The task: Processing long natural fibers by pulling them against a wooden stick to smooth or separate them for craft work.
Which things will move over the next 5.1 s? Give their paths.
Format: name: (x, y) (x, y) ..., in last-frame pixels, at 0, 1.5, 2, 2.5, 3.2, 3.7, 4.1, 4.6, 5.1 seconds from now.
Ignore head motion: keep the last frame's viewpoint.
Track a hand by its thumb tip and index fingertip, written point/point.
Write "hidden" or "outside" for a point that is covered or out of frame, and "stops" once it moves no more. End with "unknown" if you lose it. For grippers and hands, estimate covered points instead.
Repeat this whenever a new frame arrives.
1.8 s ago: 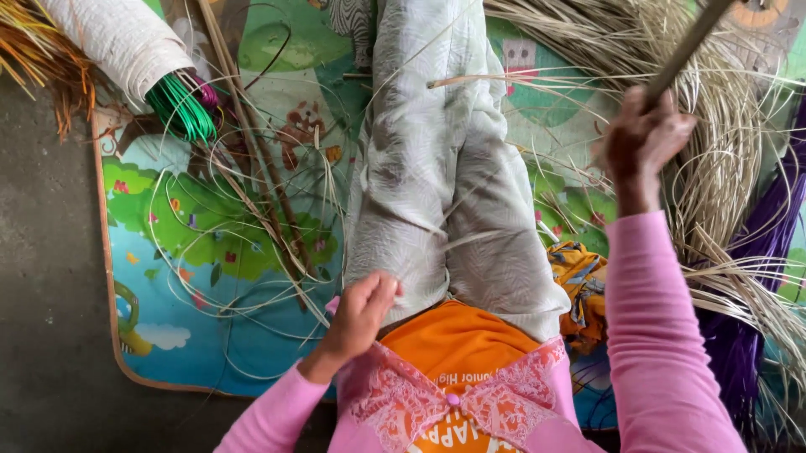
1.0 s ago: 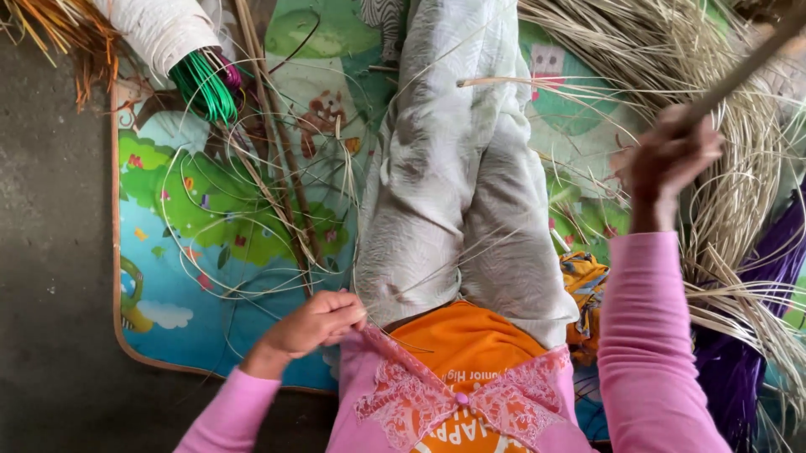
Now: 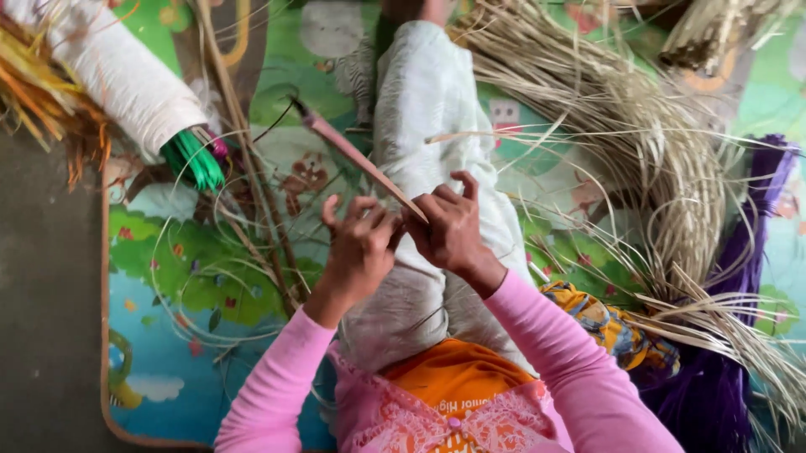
flat brown wooden stick: (363, 164) (420, 184) (435, 174) (558, 100) (547, 83) (420, 147) (397, 156) (605, 78) (435, 133)
single thin pale fiber strand: (398, 226) (426, 248) (433, 264) (447, 251) (438, 243) (425, 232) (416, 240) (411, 268) (427, 250)
left hand: (407, 220)/(399, 225) (424, 265)/(433, 257) (428, 270)/(428, 273) (401, 281)/(396, 289) (377, 308)/(370, 321) (403, 258)/(413, 228) (417, 259)/(422, 252) (356, 311)/(354, 316) (426, 259)/(421, 264)
right hand: (405, 208)/(414, 214) (431, 249)/(441, 258) (450, 221)/(449, 237) (518, 175)/(508, 185) (514, 152)/(509, 172) (448, 214)/(448, 223) (427, 221)/(433, 236) (563, 145)/(553, 170) (434, 223)/(429, 227)

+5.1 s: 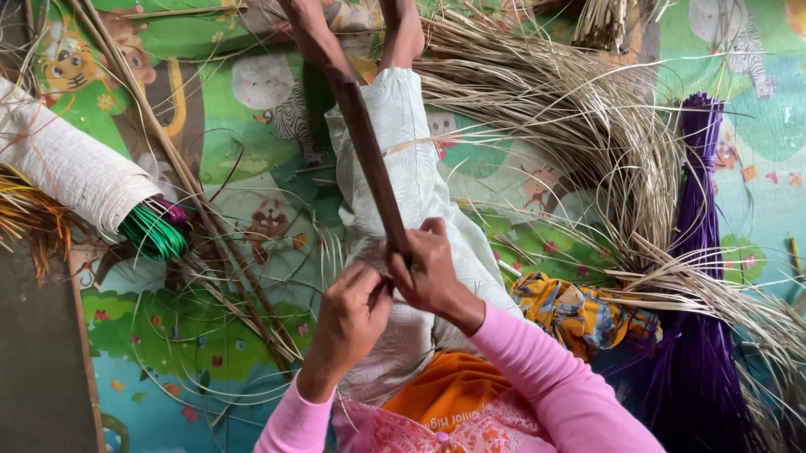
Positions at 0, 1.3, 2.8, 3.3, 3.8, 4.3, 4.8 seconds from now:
flat brown wooden stick: (373, 166) (365, 158) (367, 189) (457, 112) (439, 110) (383, 149) (500, 91)
single thin pale fiber strand: (388, 279) (385, 261) (383, 285) (383, 280) (277, 243) (403, 265) (401, 277)
left hand: (390, 288)/(385, 294) (393, 278)/(387, 256) (380, 301)/(379, 297) (322, 354)/(321, 359) (272, 276)/(247, 256) (400, 278)/(398, 286) (349, 337)/(355, 335)
right hand: (390, 251)/(386, 256) (397, 223)/(407, 240) (398, 265)/(387, 279) (445, 182)/(447, 205) (442, 186)/(446, 195) (406, 227)/(413, 234) (485, 152)/(488, 173)

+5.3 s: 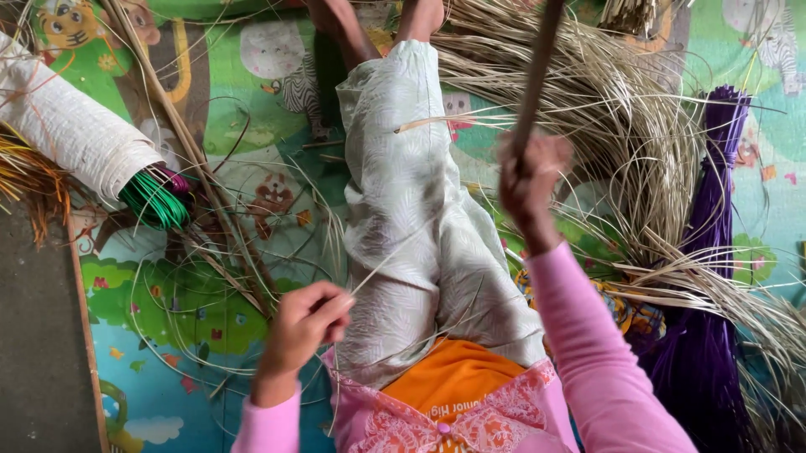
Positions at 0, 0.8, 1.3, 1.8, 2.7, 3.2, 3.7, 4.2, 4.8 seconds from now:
flat brown wooden stick: (539, 73) (595, 67) (372, 155) (539, 77) (427, 104) (465, 97) (381, 164) (435, 150) (462, 116)
single thin pale fiber strand: (403, 245) (413, 257) (397, 264) (394, 260) (419, 226) (412, 220) (411, 228) (426, 226) hidden
small bunch of pale fiber strips: (236, 296) (236, 296) (236, 296) (236, 296) (236, 296) (236, 296) (236, 296) (236, 296) (258, 252)
left hand: (348, 303)/(351, 312) (324, 319)/(327, 322) (397, 284)/(399, 282) (309, 323)/(313, 323) (399, 237)/(403, 242) (384, 232)/(383, 245) (402, 234)/(399, 240) (416, 237)/(414, 251) (313, 177)/(315, 193)
right hand: (514, 141)/(506, 163) (546, 129)/(549, 149) (403, 240)/(401, 253) (514, 145)/(511, 163) (430, 189)/(437, 204) (447, 177)/(440, 204) (423, 229)/(412, 222) (435, 233)/(424, 237) (461, 179)/(462, 181)

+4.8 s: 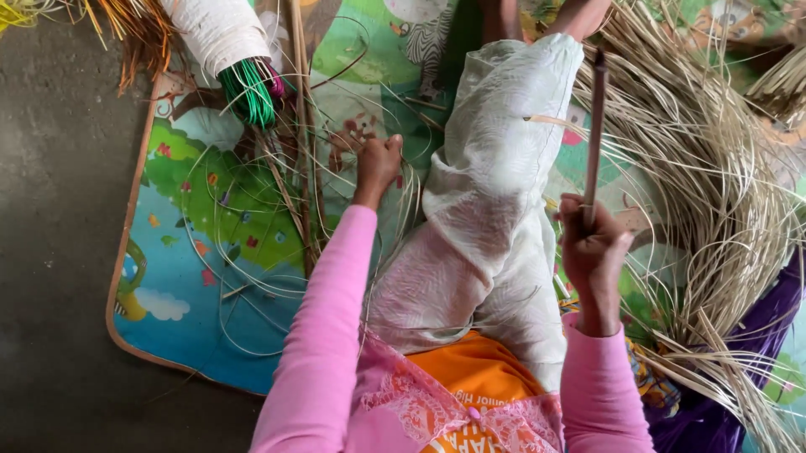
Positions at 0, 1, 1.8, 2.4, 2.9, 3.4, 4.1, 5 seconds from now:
flat brown wooden stick: (594, 141) (548, 136) (685, 201) (632, 233) (635, 234) (560, 168) (530, 177) (629, 117)
small bunch of pale fiber strips: (321, 189) (460, 166) (372, 226) (534, 233) (524, 218) (483, 238) (471, 256) (508, 253)
left hand: (403, 141)/(395, 156) (486, 209)/(498, 195) (34, 174)/(23, 170) (521, 243)/(515, 243) (484, 204)/(489, 224) (477, 253)/(463, 263) (470, 271)/(455, 280) (476, 328)/(449, 341)
right hand: (564, 199)/(561, 202) (506, 196)/(504, 198) (715, 226)/(710, 231) (560, 245)/(549, 265) (580, 251)/(541, 247) (522, 222)/(490, 220) (501, 237)/(484, 255) (565, 168)/(557, 177)

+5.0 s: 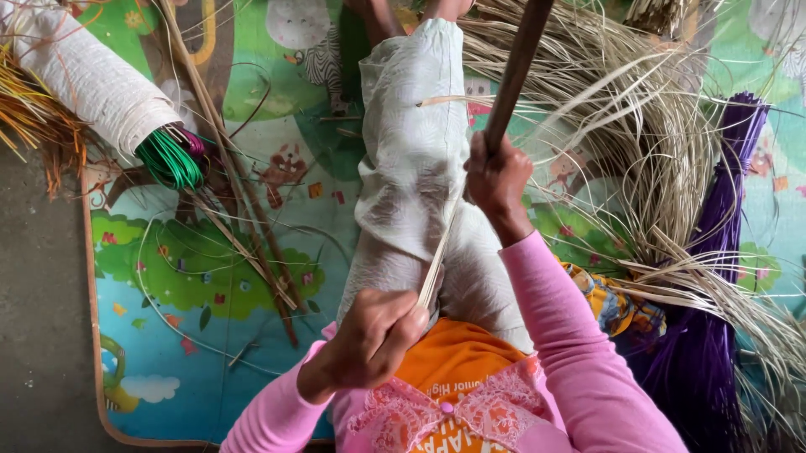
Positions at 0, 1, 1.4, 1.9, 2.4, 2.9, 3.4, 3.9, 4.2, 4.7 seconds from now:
flat brown wooden stick: (516, 69) (485, 97) (360, 121) (450, 81) (589, 57) (376, 123) (375, 126) (520, 56) (616, 53) (553, 58)
small bunch of pale fiber strips: (447, 233) (361, 219) (381, 188) (396, 222) (344, 274) (269, 218) (404, 199) (408, 248) (394, 285) (310, 224)
left hand: (417, 319)/(393, 340) (111, 188)/(142, 194) (384, 227)/(378, 239) (419, 239)/(411, 262) (274, 331)/(281, 340) (286, 213)/(268, 175) (421, 233)/(419, 237) (429, 272)/(418, 297) (405, 319)/(399, 341) (311, 223)/(322, 174)
right hand: (477, 135)/(474, 146) (483, 173)/(482, 179) (394, 201)/(407, 198) (439, 148)/(451, 161) (566, 100)/(563, 117) (414, 191)/(427, 188) (415, 200)/(427, 195) (497, 117)/(508, 128) (589, 91)/(582, 106) (510, 150)/(501, 129)

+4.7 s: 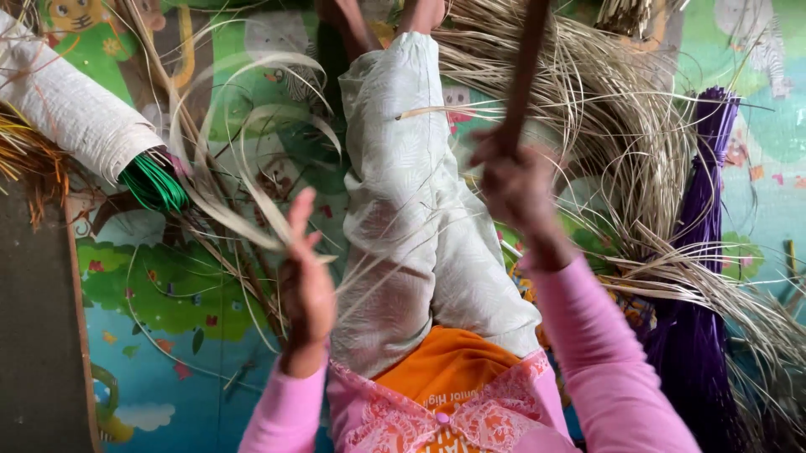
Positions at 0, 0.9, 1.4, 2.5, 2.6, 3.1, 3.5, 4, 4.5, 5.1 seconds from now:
flat brown wooden stick: (524, 69) (616, 213) hidden hidden (651, 59) (497, 63) (540, 68) (533, 81) (535, 182) (505, 179)
small bunch of pale fiber strips: (296, 245) (352, 196) hidden hidden hidden hidden hidden hidden hidden hidden
pale split fiber strip with brown stem end: (485, 111) (485, 111) (485, 111) (638, 137) (672, 101) (518, 92) (547, 96) (482, 178) (457, 154) (457, 160)
left hand: (295, 245)/(304, 196) (44, 147)/(48, 149) (242, 61)/(265, 31) (434, 180)/(435, 170) (432, 177)/(433, 168) (426, 185)/(428, 176) (419, 180)/(422, 172) (463, 211)/(442, 225) (463, 167)/(458, 178) (460, 168)/(456, 182)
right hand: (490, 160)/(480, 140) (668, 226)/(668, 224) outside (621, 121)/(630, 112) (628, 118)/(639, 106) (474, 83)/(473, 72) (502, 95)/(504, 89) (479, 177)/(485, 157) (455, 255)/(460, 251) (467, 248)/(458, 256)

